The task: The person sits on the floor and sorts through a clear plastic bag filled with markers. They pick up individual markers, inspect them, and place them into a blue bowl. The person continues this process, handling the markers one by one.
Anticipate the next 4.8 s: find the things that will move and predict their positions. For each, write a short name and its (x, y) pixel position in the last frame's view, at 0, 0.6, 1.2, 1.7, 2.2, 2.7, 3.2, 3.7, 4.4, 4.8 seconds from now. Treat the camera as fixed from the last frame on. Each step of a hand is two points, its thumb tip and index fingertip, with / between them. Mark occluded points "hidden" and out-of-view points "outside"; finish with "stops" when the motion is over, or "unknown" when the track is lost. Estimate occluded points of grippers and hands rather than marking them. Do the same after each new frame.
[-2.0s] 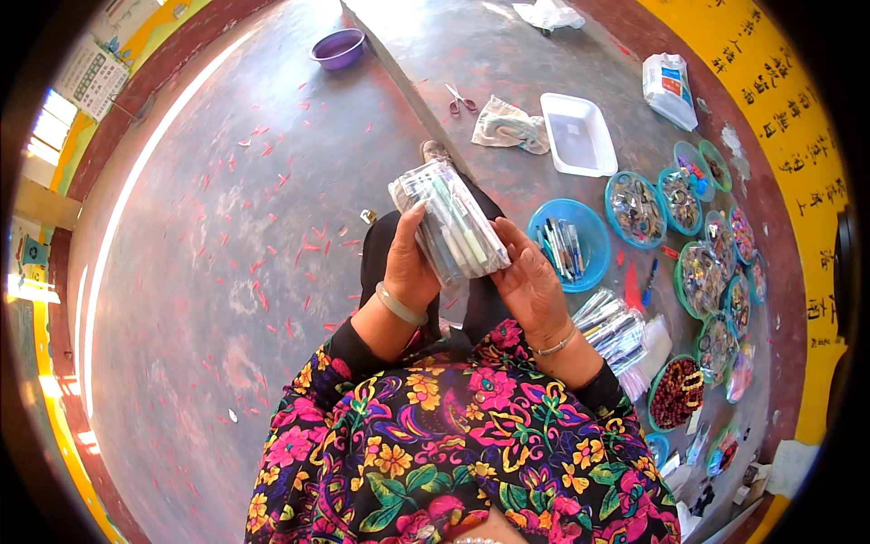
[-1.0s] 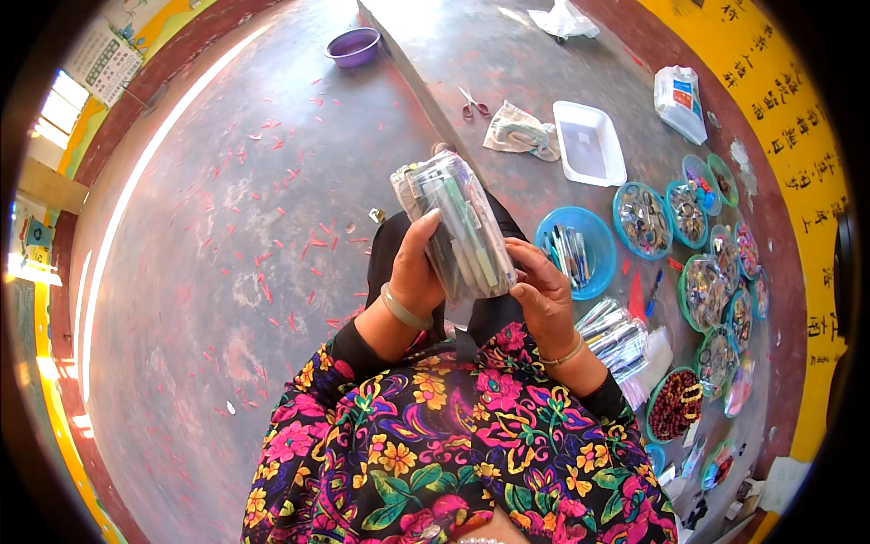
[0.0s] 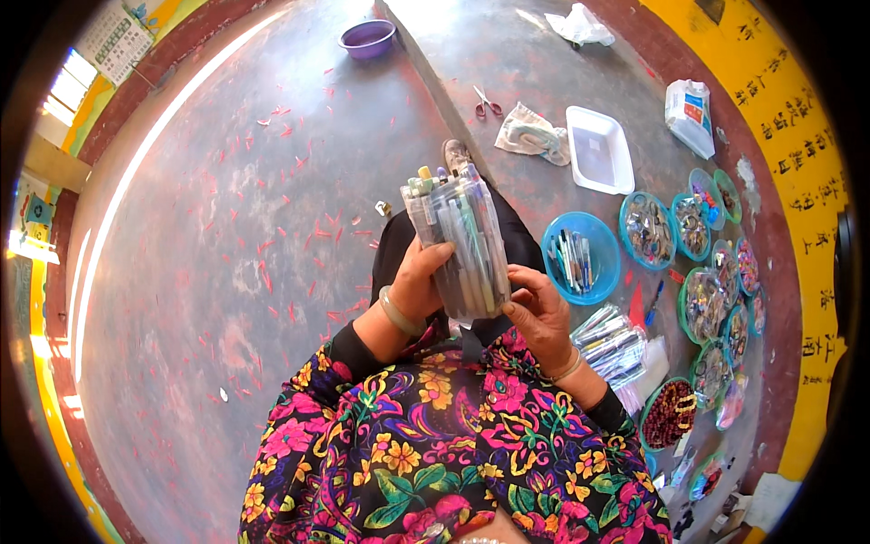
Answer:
clear plastic bag of pens: (458, 246) (472, 290) (468, 307) (476, 308) (482, 315) (480, 317) (461, 268) (469, 266) (520, 259) (640, 357)
left hand: (443, 243)/(475, 217) (457, 270)/(489, 267) (461, 291)/(488, 281) (469, 320)/(494, 282) (477, 328)/(498, 284) (476, 323)/(496, 284) (454, 256)/(470, 241) (466, 245)/(474, 233) (494, 259)/(501, 236) (493, 254)/(507, 255)
right hand: (503, 307)/(508, 273) (512, 244)/(502, 222) (503, 274)/(501, 246) (514, 297)/(521, 261) (518, 308)/(531, 277) (516, 309)/(525, 274) (501, 271)/(479, 254) (489, 275)/(485, 250) (495, 299)/(523, 253) (626, 369)/(639, 356)

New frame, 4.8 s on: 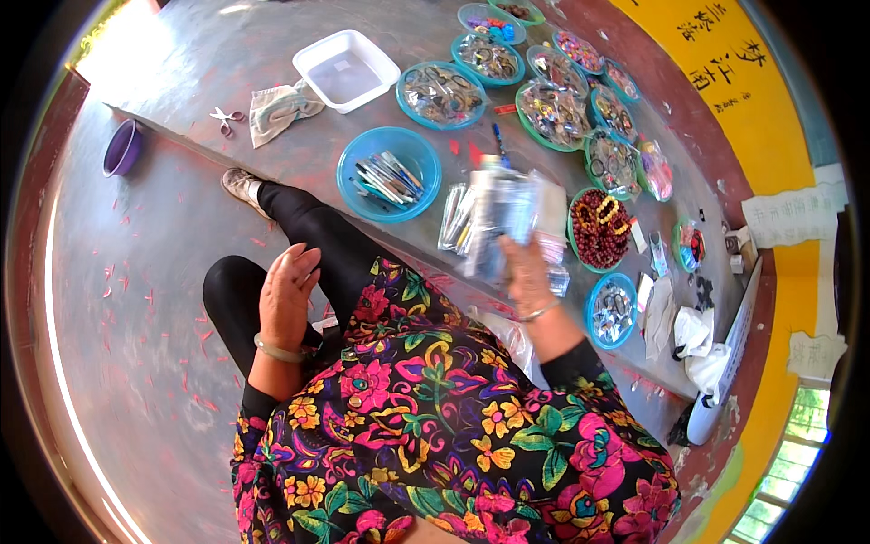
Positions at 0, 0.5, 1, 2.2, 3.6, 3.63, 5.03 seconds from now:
clear plastic bag of pens: (503, 220) (563, 291) (564, 288) (574, 301) (576, 302) (576, 302) hidden
clear plastic bag of pens: (556, 280) (556, 280) (556, 280) (556, 280) (556, 278) (558, 279) (179, 384)
left hand: (283, 259)/(300, 245) (288, 263)/(303, 253) (289, 264)/(304, 256) (297, 264)/(309, 258) (301, 266)/(313, 260) (302, 266)/(313, 261) (253, 364)/(214, 332)
right hand: (499, 242)/(507, 216) (568, 288)/(560, 290) (570, 284)/(562, 286) (555, 290)/(558, 292) (560, 276)/(556, 272) (562, 277)/(559, 273) (262, 334)/(242, 316)

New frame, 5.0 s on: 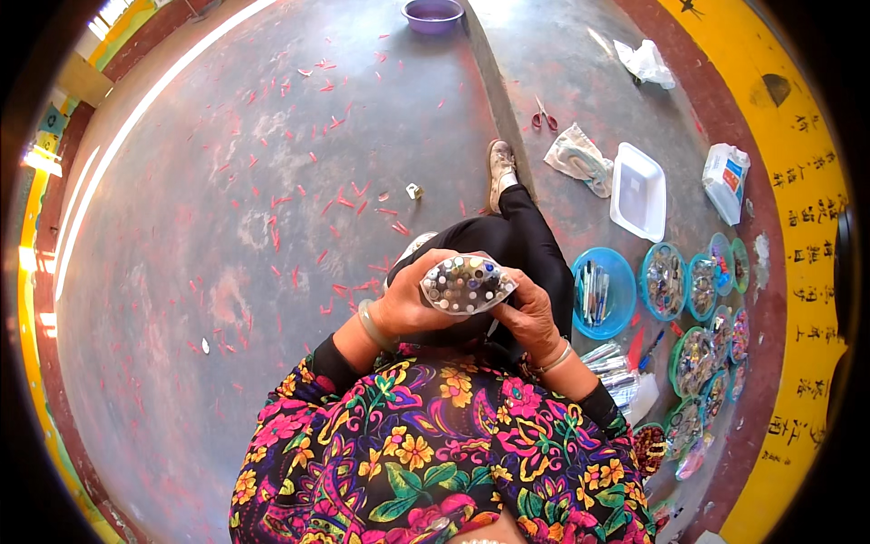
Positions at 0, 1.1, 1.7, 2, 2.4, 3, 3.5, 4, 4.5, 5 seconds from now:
clear plastic bag of pens: (466, 284) (486, 320) (486, 312) (483, 309) (477, 306) (478, 305) (477, 301) (486, 304) (489, 313) (492, 309)
clear pen with peach grip: hidden hidden (591, 291) (612, 290) (614, 291) (588, 340) (549, 349) (607, 301) (580, 330) (562, 327)
left hand: (465, 318)/(467, 261) (480, 352)/(497, 294) (472, 341)/(492, 283) (470, 338)/(490, 280) (469, 332)/(483, 279) (465, 334)/(481, 277) (467, 331)/(479, 274) (477, 333)/(491, 279) (481, 340)/(495, 287) (483, 336)/(496, 284)
right hand: (482, 303)/(485, 275) (585, 295)/(587, 300) (593, 297)/(593, 303) (622, 309)/(621, 305) (637, 311)/(642, 301) (616, 319)/(606, 306) (540, 372)/(529, 355) (614, 338)/(619, 310) (632, 340)/(641, 327) (607, 337)/(616, 320)

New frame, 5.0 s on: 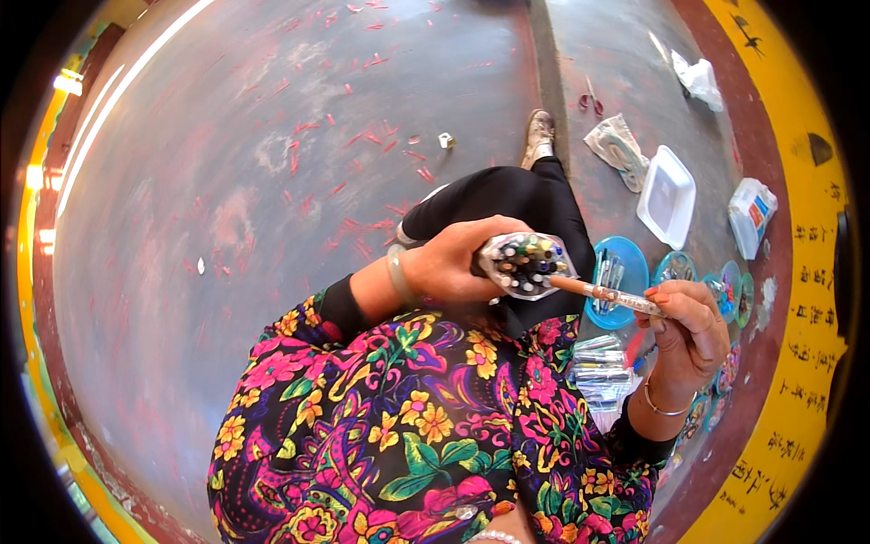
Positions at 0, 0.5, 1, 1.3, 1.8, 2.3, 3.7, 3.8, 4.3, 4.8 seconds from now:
clear plastic bag of pens: (525, 264) (525, 256) (529, 244) (529, 237) (533, 240) (531, 232) (523, 221) (536, 222) stops
clear pen with peach grip: (602, 294) (582, 266) (576, 243) (579, 228) (584, 234) (587, 221) (612, 195) (609, 197) (593, 206) (596, 201)
left hand: (511, 290)/(534, 239) (512, 286)/(536, 232) (518, 275)/(540, 220) (521, 273)/(541, 216) (524, 274)/(547, 220) (524, 266)/(540, 212) (535, 255)/(539, 212) stops
right hand: (643, 315)/(658, 299) (616, 270)/(627, 252) (715, 311)/(724, 177) (796, 381)/(800, 170) (792, 416)/(814, 198) (763, 432)/(814, 222) (502, 230)/(472, 125) (565, 243)/(526, 109) (680, 255)/(609, 114) (696, 236)/(665, 145)

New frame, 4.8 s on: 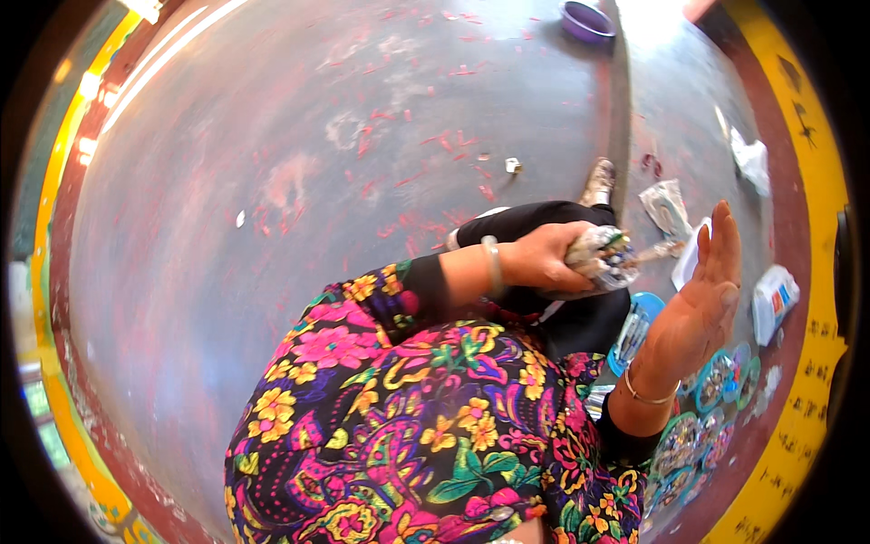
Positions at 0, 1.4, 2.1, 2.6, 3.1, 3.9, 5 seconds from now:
clear plastic bag of pens: (604, 257) (584, 277) (581, 265) (571, 254) (562, 261) (590, 263) (589, 270)
clear pen with peach grip: (655, 252) (620, 282) (608, 280) (598, 259) hidden hidden hidden
left hand: (589, 287)/(605, 251) (570, 306)/(601, 258) (563, 293)/(593, 241) (560, 298)/(590, 224) (552, 290)/(581, 235) (579, 291)/(603, 241) (576, 297)/(605, 249)
right hand: (741, 288)/(727, 215) (622, 294)/(629, 282) (612, 295)/(620, 284) (603, 287)/(608, 268) (632, 342)/(634, 340) (610, 337)/(612, 340) (677, 336)/(691, 323)

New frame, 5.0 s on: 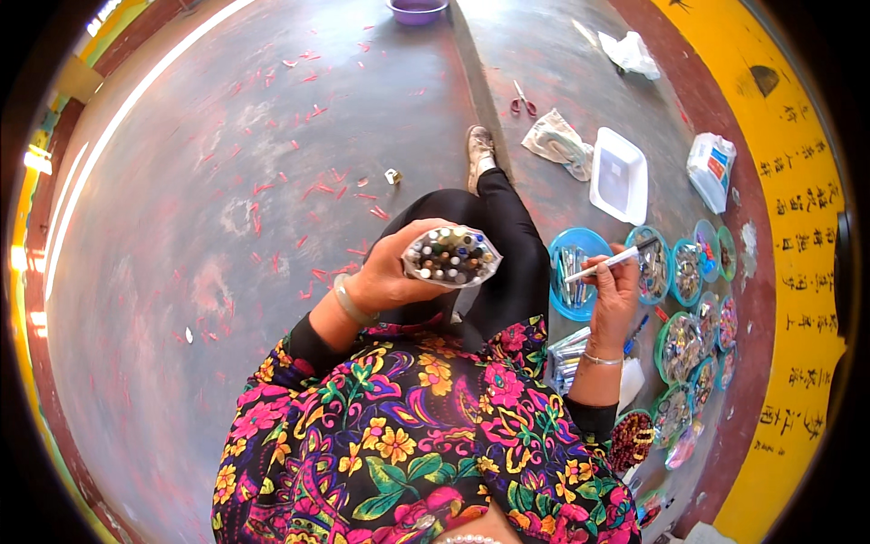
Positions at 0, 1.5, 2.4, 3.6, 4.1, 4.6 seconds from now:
clear plastic bag of pens: (450, 257) (456, 251) (453, 244) (434, 243) stops
white pen with black cap: (601, 265) (475, 270) (459, 256) hidden hidden hidden
left hand: (450, 288)/(457, 229) (456, 295)/(464, 222) (455, 286)/(461, 217) (441, 276)/(438, 212) stops
right hand: (602, 264)/(613, 243) (495, 282)/(512, 254) (473, 265)/(471, 248) (590, 279)/(595, 276) (572, 288)/(575, 292) (591, 274)/(599, 267)

